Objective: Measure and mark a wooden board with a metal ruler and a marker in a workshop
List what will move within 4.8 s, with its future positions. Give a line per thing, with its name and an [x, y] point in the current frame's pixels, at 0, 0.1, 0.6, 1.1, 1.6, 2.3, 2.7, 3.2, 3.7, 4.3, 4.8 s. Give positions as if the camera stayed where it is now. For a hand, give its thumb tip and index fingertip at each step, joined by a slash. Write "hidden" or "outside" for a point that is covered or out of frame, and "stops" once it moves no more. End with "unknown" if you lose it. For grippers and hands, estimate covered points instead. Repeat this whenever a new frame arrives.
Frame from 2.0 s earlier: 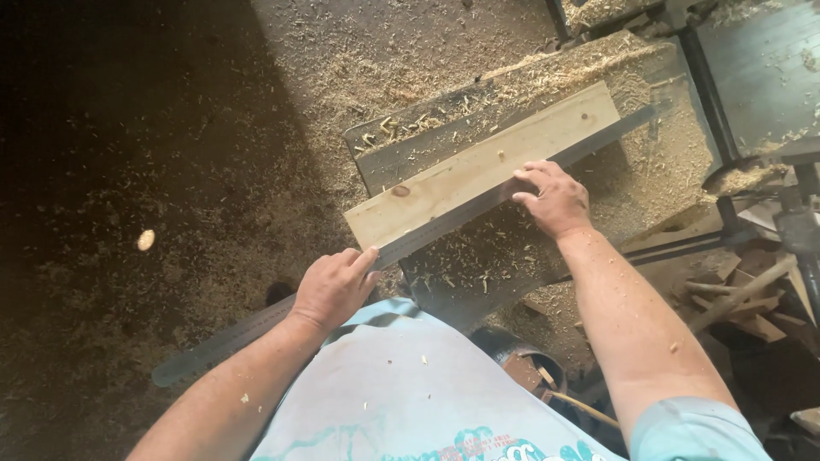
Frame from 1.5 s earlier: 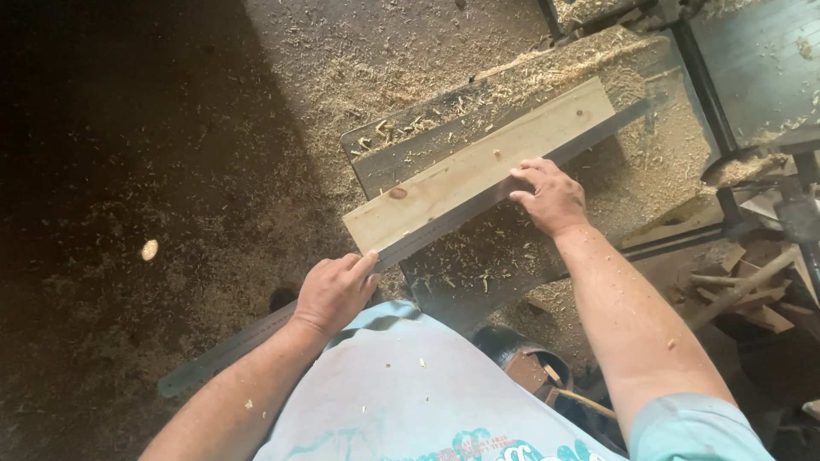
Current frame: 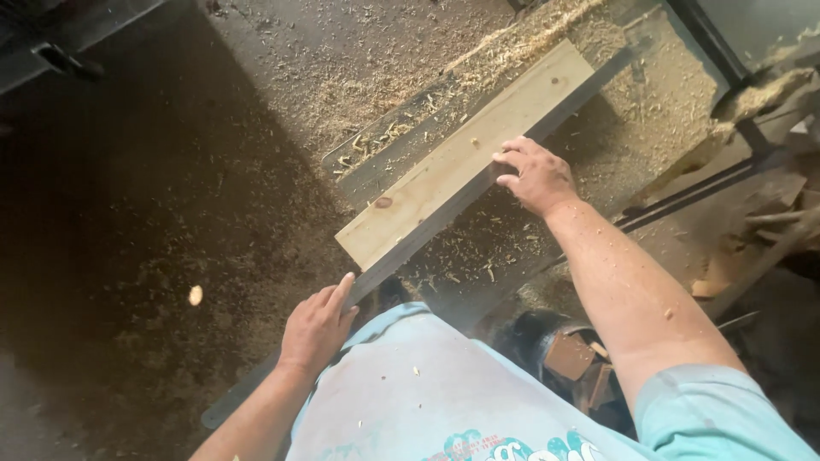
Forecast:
long metal ruler: [420, 236] [423, 233] [423, 234] [391, 254] [344, 282] [351, 272] [355, 277] [390, 282] [419, 271] [436, 262] [440, 259]
left hand: [355, 310]/[351, 275] [349, 317]/[342, 280] [333, 336]/[320, 295] [272, 378]/[264, 333] [200, 402]/[207, 365] [206, 433]/[226, 406] [221, 442]/[252, 419] [248, 427]/[269, 406] [250, 411]/[264, 390] [243, 407]/[254, 392] [242, 414]/[254, 397]
right hand: [499, 181]/[496, 160] [498, 181]/[496, 160] [499, 188]/[492, 160] [424, 295]/[429, 269] [366, 412]/[362, 379] [373, 421]/[375, 395] [377, 420]/[381, 397] [382, 416]/[386, 393] [401, 414]/[407, 392] stops

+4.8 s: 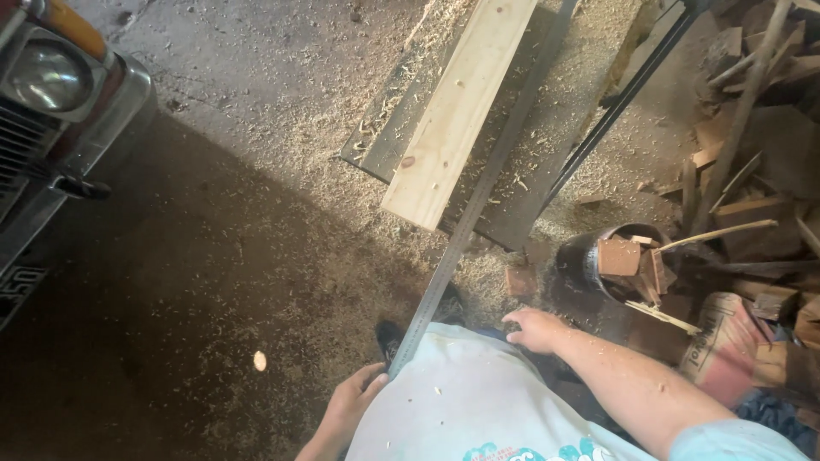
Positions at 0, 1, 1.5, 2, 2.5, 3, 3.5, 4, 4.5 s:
long metal ruler: [488, 178] [486, 183] [473, 217] [508, 187] [534, 178] [504, 168] [469, 187] [445, 194] [412, 184]
left hand: [385, 377]/[384, 367] [379, 391]/[378, 379] [381, 384]/[380, 381] [435, 364]/[410, 347] [477, 345]/[444, 320] [434, 323]/[418, 308] [392, 350]/[385, 341] [370, 365]/[364, 359] [349, 352]/[343, 344]
right hand: [508, 337]/[503, 321] [503, 345]/[498, 328] [518, 379]/[513, 361] [572, 381]/[566, 361] [645, 388]/[641, 373] [569, 369]/[557, 352] [555, 369]/[552, 352] [527, 356]/[523, 339] [528, 354]/[523, 339]

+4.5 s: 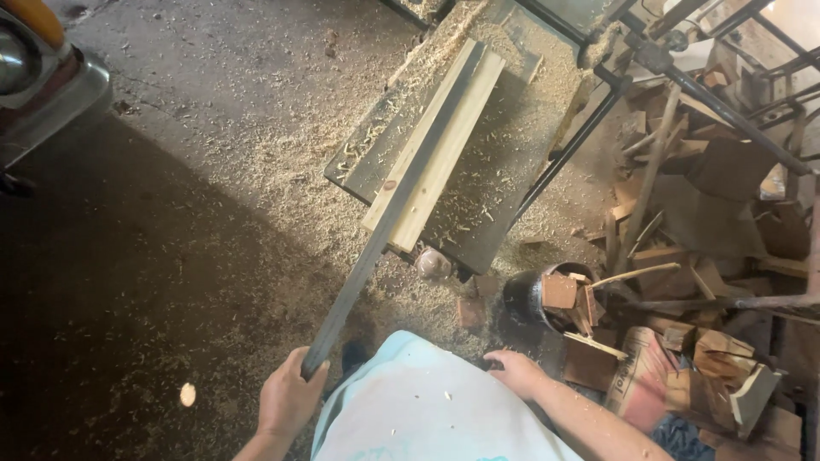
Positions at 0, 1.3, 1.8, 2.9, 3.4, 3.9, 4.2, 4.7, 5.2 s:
long metal ruler: [397, 204] [425, 145] [440, 147] [413, 194] [402, 182] [375, 173] [376, 183] [389, 196] [396, 199]
left hand: [325, 363]/[316, 357] [362, 283]/[347, 260] [374, 283]/[362, 256] [279, 280]/[260, 257] [306, 180]/[305, 151] [335, 133]/[335, 112] [344, 145]/[349, 127] [362, 162]/[367, 148] [375, 165]/[381, 153]
right hand: [489, 373]/[484, 359] [423, 141]/[414, 120] [434, 164]/[426, 143] [450, 171]/[440, 154] [448, 168]/[446, 159] [432, 195]/[436, 179] [437, 212]/[442, 195] [444, 217]/[452, 196] [443, 219]/[451, 195]

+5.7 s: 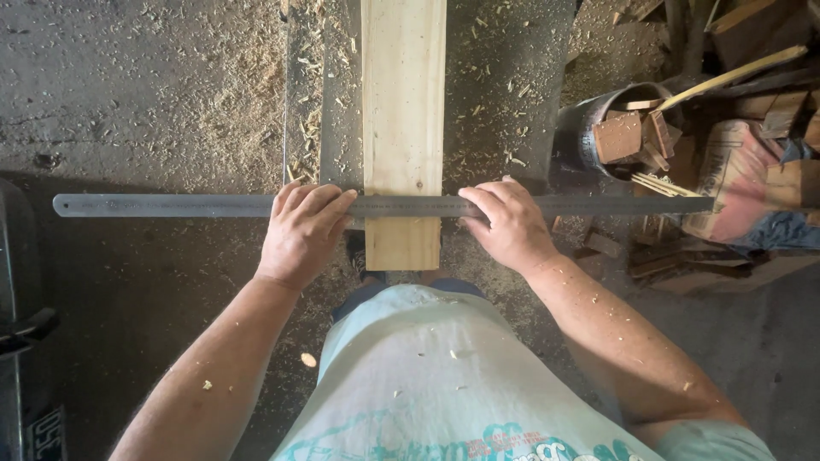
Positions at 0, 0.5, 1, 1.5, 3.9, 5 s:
long metal ruler: [389, 206] [392, 206] [424, 185] stops
left hand: [348, 216]/[354, 194] [357, 214]/[359, 195] [380, 299]/[387, 289] [424, 328]/[421, 326] outside outside
right hand: [466, 218]/[461, 191] [468, 216]/[463, 191] [470, 235]/[466, 222] [497, 292]/[492, 293] outside unknown

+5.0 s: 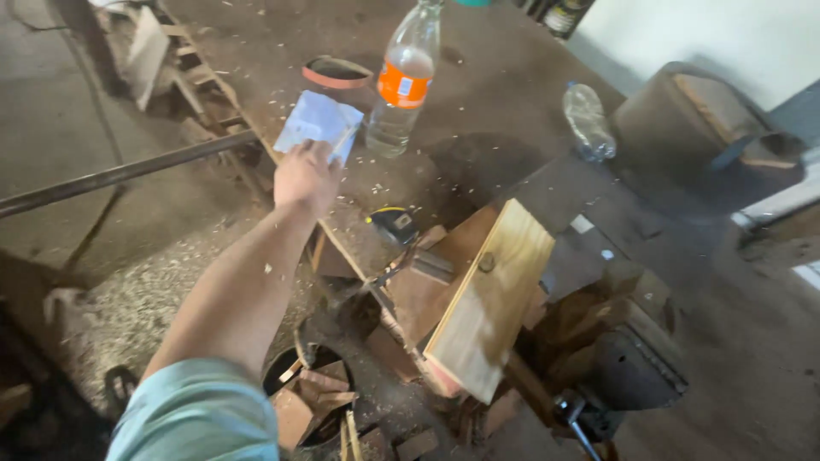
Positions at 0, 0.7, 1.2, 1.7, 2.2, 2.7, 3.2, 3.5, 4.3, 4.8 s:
white and blue marker pen: [318, 134] [304, 139] outside outside hidden hidden hidden hidden hidden hidden
left hand: [337, 164]/[327, 159] [308, 160]/[309, 163] outside outside unknown

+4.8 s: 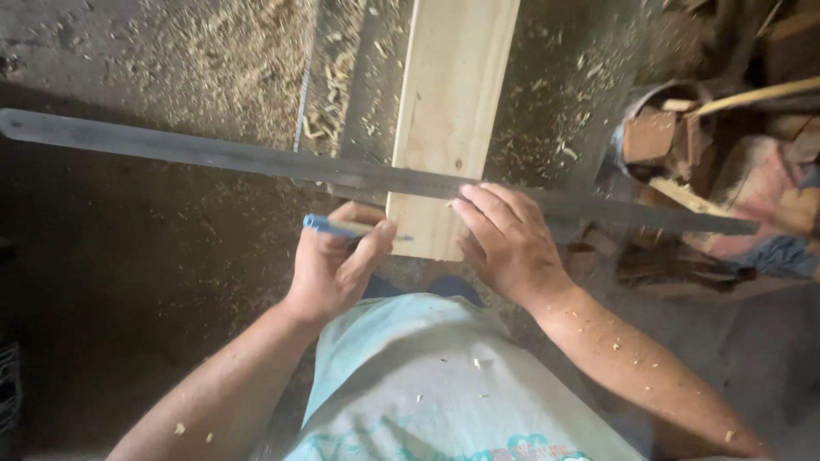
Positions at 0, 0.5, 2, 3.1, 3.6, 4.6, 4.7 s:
long metal ruler: [400, 181] [429, 189] [439, 195] [441, 196] [441, 195] [426, 189] [425, 189]
white and blue marker pen: [357, 230] [413, 168] [446, 301] [443, 302] [441, 303] [412, 301] [404, 294]
left hand: [393, 229]/[396, 230] [441, 164]/[440, 168] [478, 295]/[476, 291] [475, 297]/[473, 291] [473, 297]/[470, 292] [446, 292]/[445, 289] [439, 282]/[438, 281]
right hand: [453, 236]/[455, 202] [484, 212]/[485, 194] [481, 199]/[487, 172] [480, 198]/[488, 172] [480, 199]/[488, 172] [443, 234]/[446, 212] [440, 234]/[444, 214]

